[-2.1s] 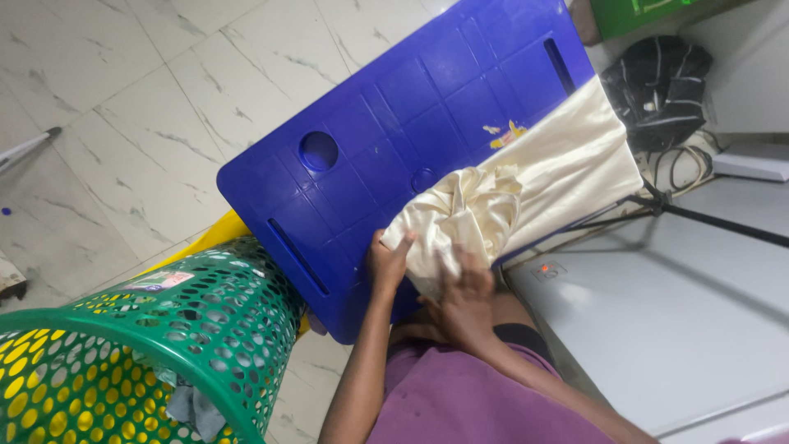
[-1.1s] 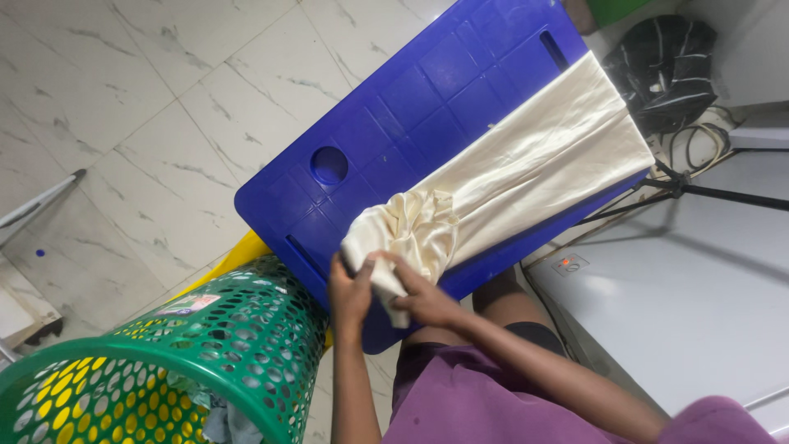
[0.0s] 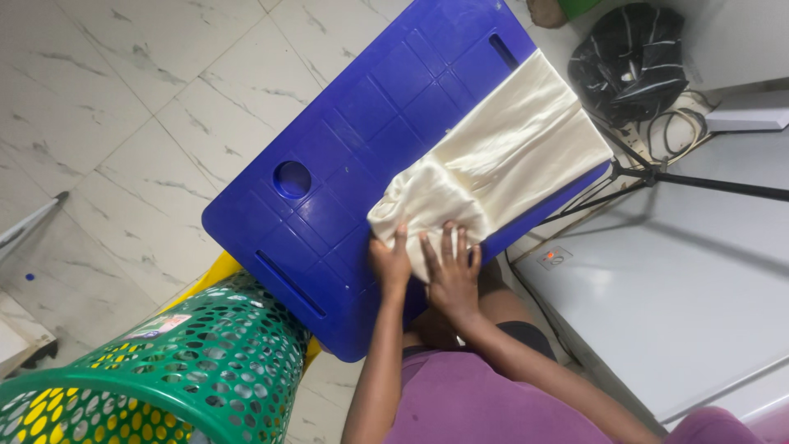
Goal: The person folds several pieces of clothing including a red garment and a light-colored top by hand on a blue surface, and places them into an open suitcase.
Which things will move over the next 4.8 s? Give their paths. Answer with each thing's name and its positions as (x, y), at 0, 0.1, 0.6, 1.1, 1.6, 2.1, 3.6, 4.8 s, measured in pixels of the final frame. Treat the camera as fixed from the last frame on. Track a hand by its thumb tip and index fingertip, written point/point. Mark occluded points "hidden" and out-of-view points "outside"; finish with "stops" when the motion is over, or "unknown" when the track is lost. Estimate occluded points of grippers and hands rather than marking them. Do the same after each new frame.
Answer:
cream satin garment: (493, 166) (490, 174) (505, 163) (524, 154) (518, 159) (510, 163) (522, 167) (521, 161)
left hand: (406, 225)/(394, 222) (392, 241)/(383, 239) (376, 230)/(378, 226) (465, 195)/(434, 202) (402, 157)/(399, 161) (419, 180)/(410, 183) (433, 213)/(447, 202) (447, 167)/(437, 167)
right hand: (429, 273)/(423, 233) (431, 281)/(411, 245) (492, 245)/(486, 241) (505, 233)/(560, 210) (494, 249)/(524, 224) (474, 275)/(488, 265) (485, 268)/(495, 238) (508, 241)/(518, 230)

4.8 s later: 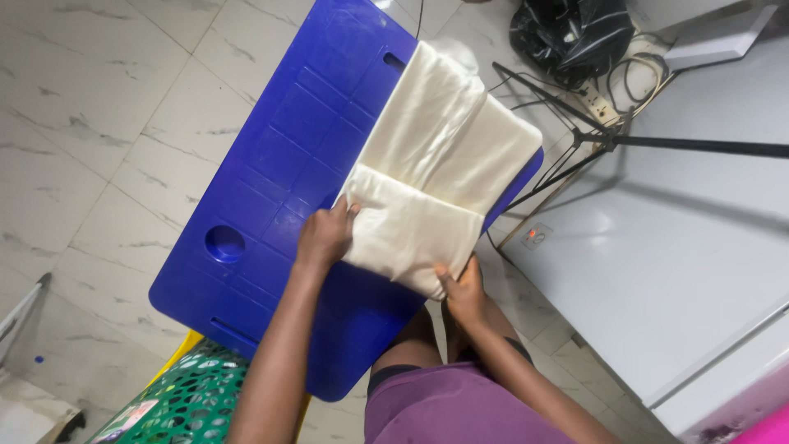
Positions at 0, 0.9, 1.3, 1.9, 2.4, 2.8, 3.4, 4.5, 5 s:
cream satin garment: (432, 175) (423, 179) (431, 173) (427, 171) (428, 170) (423, 168) (419, 166) (417, 184) (417, 176)
left hand: (354, 203)/(348, 203) (335, 236)/(360, 216) (328, 244)/(350, 232) (350, 192)/(343, 203) (364, 246)/(345, 202) (315, 233)/(325, 228) (303, 223)/(318, 181) (358, 158)/(362, 142) (357, 129)/(350, 144)
right hand: (437, 262)/(450, 244) (441, 279)/(418, 251) (466, 301)/(449, 272) (459, 239)/(470, 226) (435, 285)/(469, 263) (462, 279)/(464, 278) (467, 271)/(481, 245) (498, 202)/(486, 190) (464, 228)/(473, 209)

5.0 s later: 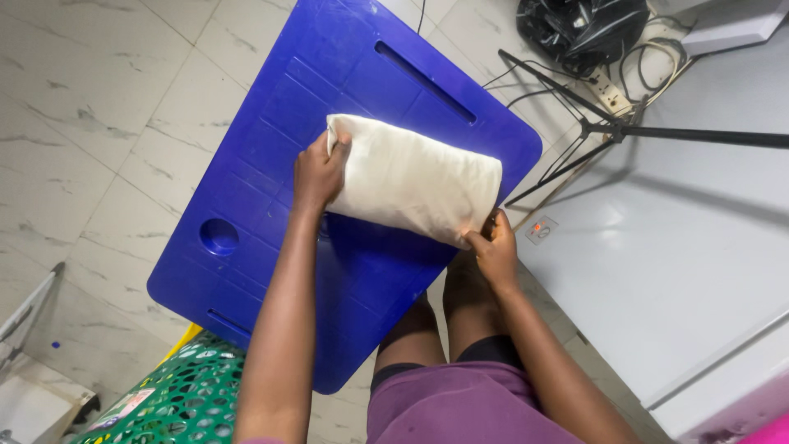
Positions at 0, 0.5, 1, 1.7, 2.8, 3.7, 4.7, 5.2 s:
cream satin garment: (413, 179) (402, 176) (415, 186) (436, 208) outside hidden hidden hidden
left hand: (349, 132)/(343, 146) (342, 125)/(335, 127) (353, 165)/(322, 148) (370, 172)/(383, 196) outside unknown
right hand: (464, 231)/(474, 211) (404, 212)/(433, 168) (447, 203)/(504, 193) (491, 208)/(482, 200) outside unknown

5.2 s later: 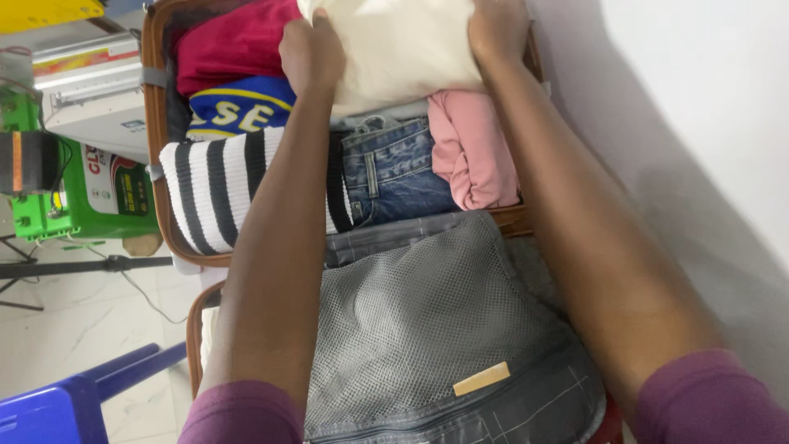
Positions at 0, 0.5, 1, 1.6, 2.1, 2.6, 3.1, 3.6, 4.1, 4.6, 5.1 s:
cream satin garment: (401, 49) (414, 73) (408, 75) (450, 132) (450, 132) hidden hidden hidden hidden hidden hidden
left hand: (317, 12)/(317, 38) (401, 39)/(389, 12) (391, 53)/(368, 29) (420, 242)/(412, 200) outside outside outside outside outside outside outside
right hand: outside/(486, 1) (417, 45)/(438, 10) (421, 53)/(433, 19) (425, 223)/(417, 165) outside outside outside outside outside outside outside

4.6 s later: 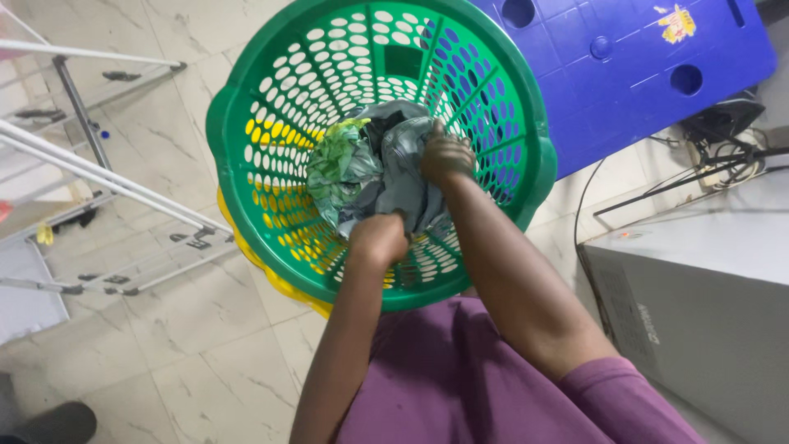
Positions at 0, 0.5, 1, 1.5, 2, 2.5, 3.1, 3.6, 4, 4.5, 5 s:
lime green top: (353, 123) (353, 123) (353, 123) (353, 123) (353, 123) (357, 157) (451, 180) (746, 137) outside (784, 93) (695, 63)
grey-blue garment: (404, 183) (423, 171) (432, 155) (424, 141) (481, 193) stops
green patterned garment: (341, 166) (341, 166) (352, 160) (352, 158) (355, 174) (352, 183) stops
black garment: (385, 126) (385, 126) (385, 126) (385, 126) (378, 130) (392, 132) (430, 123) stops
left hand: (400, 233)/(397, 223) (419, 215)/(404, 210) (387, 206)/(379, 203) (379, 203)/(377, 205) (389, 199)/(374, 193) (401, 191)/(370, 169) (477, 167)/(486, 137) outside outside outside (757, 42)/(751, 31)
right hand: (435, 146)/(442, 123) (442, 191)/(447, 185) (370, 177)/(361, 168) (366, 116)/(365, 105) (381, 152)/(391, 144) (408, 171)/(427, 168) (517, 176)/(495, 135) outside outside outside outside

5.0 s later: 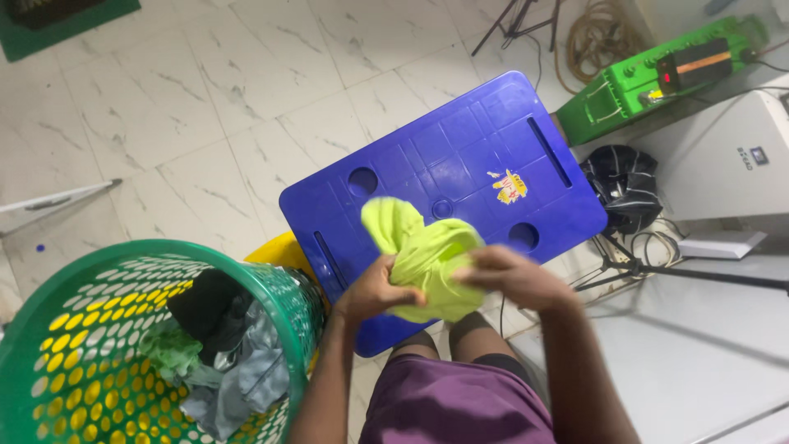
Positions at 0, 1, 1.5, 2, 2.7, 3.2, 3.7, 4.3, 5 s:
lime green top: (432, 261) (488, 259) (487, 270) (476, 269) (487, 274) (487, 223) (459, 256) (496, 282) (479, 270)
left hand: (423, 287)/(429, 269) (472, 294)/(472, 278) (452, 282)/(458, 257) (373, 322)/(369, 305) (472, 293)/(445, 276) (354, 274)/(352, 269) (387, 298)/(381, 288) (452, 297)/(444, 286) (371, 319)/(379, 298)
right hand: (471, 259)/(457, 250) (454, 258)/(441, 247) (456, 250)/(437, 238) (552, 157)/(532, 156) (487, 203)/(485, 201) (584, 114)/(587, 111) (532, 202)/(540, 191) (497, 239)/(490, 239) (573, 192)/(570, 189)

